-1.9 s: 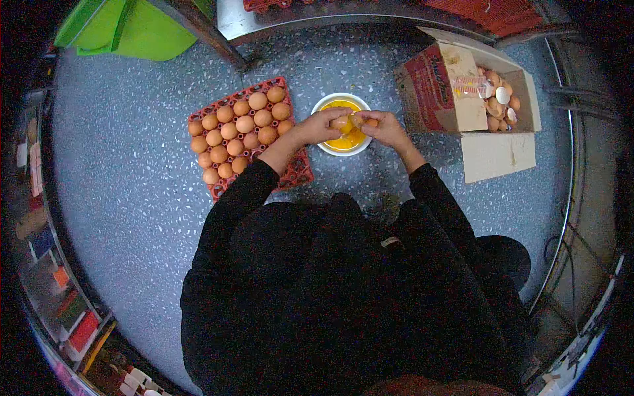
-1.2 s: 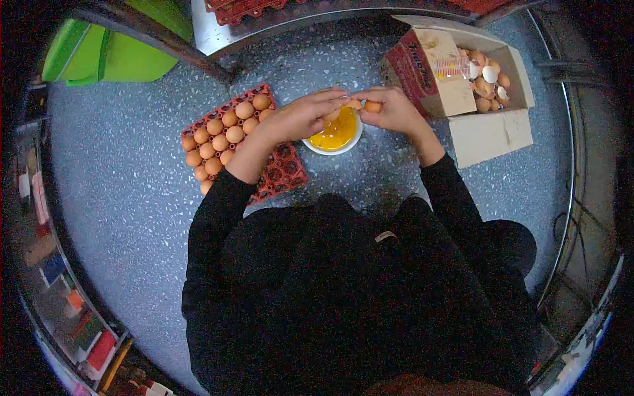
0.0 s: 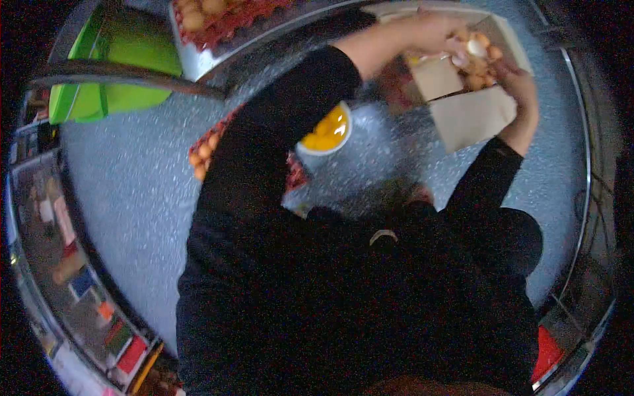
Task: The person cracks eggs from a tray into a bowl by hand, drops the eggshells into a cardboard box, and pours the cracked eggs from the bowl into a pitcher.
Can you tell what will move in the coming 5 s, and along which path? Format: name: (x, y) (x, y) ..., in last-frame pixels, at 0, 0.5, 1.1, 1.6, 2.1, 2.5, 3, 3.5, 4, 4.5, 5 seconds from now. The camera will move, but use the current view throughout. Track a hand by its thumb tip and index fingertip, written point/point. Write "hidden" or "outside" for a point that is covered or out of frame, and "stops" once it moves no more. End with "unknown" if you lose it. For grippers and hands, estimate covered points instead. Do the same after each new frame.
brown egg: (371, 76) (369, 81) (337, 120) (325, 119) (312, 118) (308, 125) (328, 124) (326, 120) (330, 119) (404, 85) (497, 56)
brown egg: hidden hidden hidden (261, 152) (305, 126) (305, 131) (309, 127) (310, 123) (312, 124) (315, 119) (471, 47)
left hand: (465, 58)/(467, 27) (247, 182)/(237, 170) (245, 184)/(232, 178) (260, 156)/(264, 144) (302, 119)/(315, 113) (303, 118)/(315, 112) (317, 126)/(314, 118) (318, 128)/(314, 118) (317, 134)/(314, 113) (309, 135)/(315, 113) (464, 64)/(471, 32)
right hand: (495, 64)/(497, 62) (359, 63)/(357, 57) (326, 107)/(326, 112) (319, 119)/(320, 112) (311, 125)/(313, 108) (310, 129)/(310, 114) (323, 124)/(321, 115) (318, 130)/(321, 115) (326, 128)/(324, 110) (333, 130)/(323, 115) (475, 55)/(481, 41)

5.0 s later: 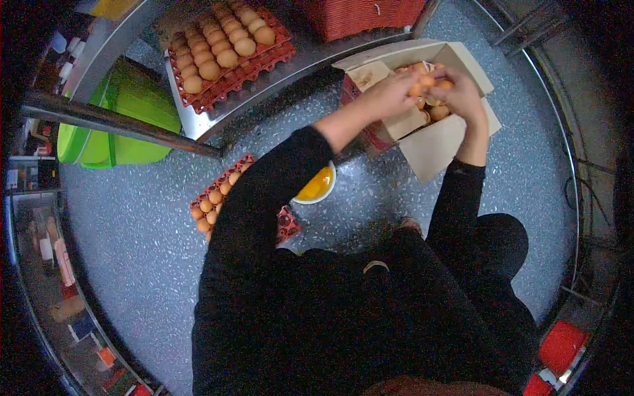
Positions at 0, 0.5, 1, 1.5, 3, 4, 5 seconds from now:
white bowl: (313, 180) (313, 180) (313, 180) (313, 180) (294, 152) hidden hidden
brown egg: (445, 85) (379, 132) (324, 173) (273, 207) stops
left hand: (420, 101)/(422, 70) (293, 127)/(287, 120) (271, 174)/(269, 174) (249, 167)/(246, 162) (231, 154)/(228, 149) unknown
right hand: (427, 90)/(432, 75) (328, 143)/(338, 145) (309, 168)/(309, 170) (267, 217)/(269, 205) (325, 145)/(319, 139) unknown

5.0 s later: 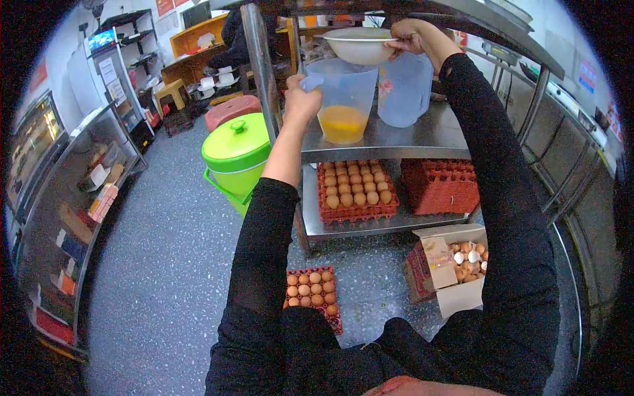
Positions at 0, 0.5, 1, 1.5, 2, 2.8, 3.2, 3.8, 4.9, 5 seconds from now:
white bowl: (361, 45) (360, 48) (357, 48) (360, 44) (350, 49) (358, 53) (369, 214) (366, 303) stops
left hand: (318, 88)/(299, 77) (316, 90)/(301, 72) (316, 91)/(299, 73) (316, 92)/(300, 74) (318, 95)/(286, 77) (318, 103)/(284, 84) (319, 122)/(287, 99) (294, 300)/(292, 295) (299, 302)/(289, 298) (311, 295)/(312, 297)
right hand: (385, 47)/(393, 48) (376, 45)/(376, 42) (384, 39)/(389, 39) (388, 42)/(391, 37) (370, 47)/(371, 40) (388, 31)/(380, 12) (448, 109)/(453, 98) (380, 301)/(382, 298) (329, 307)/(337, 302) (333, 308)/(340, 300)

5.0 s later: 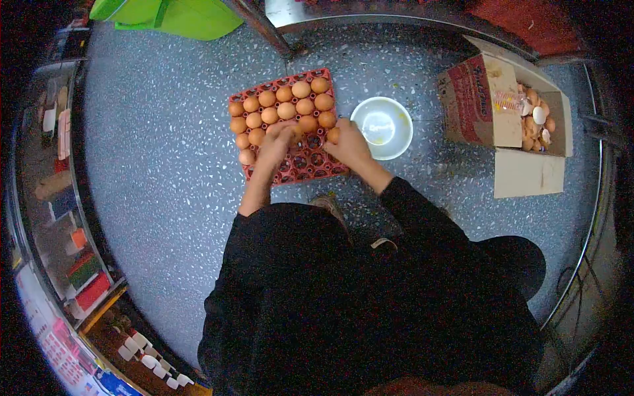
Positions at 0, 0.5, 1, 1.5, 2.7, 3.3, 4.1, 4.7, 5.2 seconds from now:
brown egg: (334, 135) (402, 124) (395, 127) (401, 141) hidden hidden (398, 121) (386, 124) (398, 125)
brown egg: (288, 132) (381, 124) (378, 128) (383, 122) (392, 121) (536, 106) hidden hidden hidden
brown egg: (247, 156) (247, 156) (247, 156) (247, 156) (247, 156) (245, 157) (242, 157) (366, 122) (372, 124)
left hand: (291, 128)/(295, 127) (377, 114)/(390, 117) (379, 117)/(391, 121) (381, 124)/(379, 117) (375, 126)/(388, 115) (533, 111)/(539, 97) (256, 148)/(239, 154) (363, 114)/(375, 112) (376, 121)/(379, 115)
right hand: (331, 142)/(342, 128) (396, 132)/(406, 114) (394, 130)/(398, 116) (389, 130)/(390, 123) (399, 132)/(402, 117) (546, 126)/(551, 126) (390, 113)/(388, 113) (377, 130)/(390, 113) (391, 122)/(400, 111)

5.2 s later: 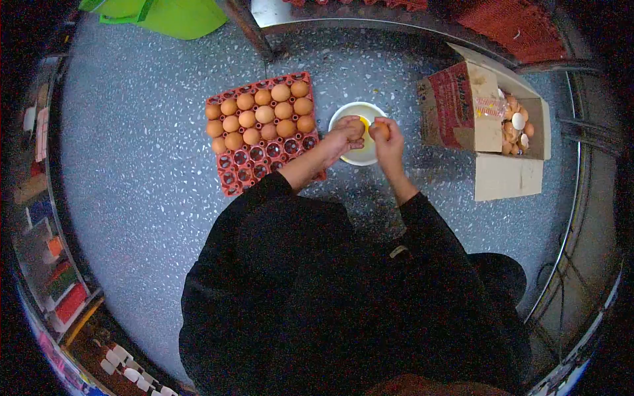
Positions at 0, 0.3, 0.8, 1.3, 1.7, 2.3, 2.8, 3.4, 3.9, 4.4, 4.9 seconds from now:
brown egg: (379, 131) (380, 141) (382, 140) (422, 124) (463, 108) (433, 111) (410, 115) (378, 132) (375, 129) (382, 130) (381, 144)
brown egg: (353, 129) (361, 133) (363, 133) (369, 135) (447, 100) hidden hidden hidden hidden hidden hidden
brown egg: (286, 128) (286, 128) (286, 128) (286, 128) (286, 128) (286, 128) (286, 128) (286, 124) (351, 128) (357, 127) (361, 128)
left hand: (357, 126)/(360, 120) (363, 143)/(363, 127) (362, 144)/(365, 127) (352, 144)/(370, 124) (432, 110)/(445, 77) (467, 108)/(476, 89) (283, 142)/(282, 121) (290, 134)/(281, 110) (351, 120)/(361, 118) (354, 118)/(362, 116) (366, 134)/(364, 124)
right hand: (372, 127)/(381, 117) (369, 140)/(365, 126) (371, 141)/(370, 127) (378, 146)/(375, 132) (450, 110)/(449, 101) (537, 115)/(538, 111) (399, 99)/(396, 101) (370, 125)/(367, 122) (367, 133)/(377, 116) (373, 127)/(382, 117) (372, 135)/(370, 126)

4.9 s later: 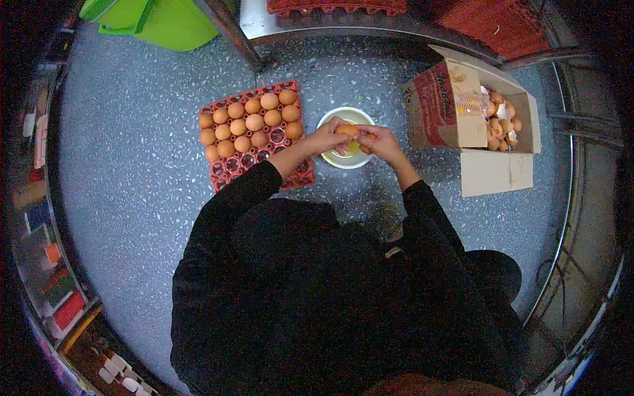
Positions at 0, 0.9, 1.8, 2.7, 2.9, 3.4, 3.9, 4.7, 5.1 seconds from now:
brown egg: (367, 147) (363, 147) (374, 151) hidden hidden (441, 86) (363, 132) (359, 132) (355, 135)
brown egg: (347, 132) (345, 133) (349, 132) (515, 103) (520, 113) hidden hidden hidden hidden
brown egg: (260, 139) (260, 139) (260, 139) (260, 139) (260, 139) (259, 141) (260, 139) (340, 139) (340, 138)
left hand: (351, 137)/(350, 128) (347, 139)/(350, 129) (349, 142)/(346, 127) (520, 124)/(513, 91) (522, 129)/(519, 99) (265, 141)/(257, 136) (269, 137)/(250, 130) (338, 131)/(349, 132) (340, 129)/(350, 130)
right hand: (357, 138)/(355, 130) (355, 140)/(354, 132) (361, 141)/(366, 143) (521, 112)/(526, 111) (531, 112)/(533, 115) (437, 63)/(428, 61) (356, 115)/(350, 121) (355, 133)/(363, 121) (350, 135)/(355, 124)

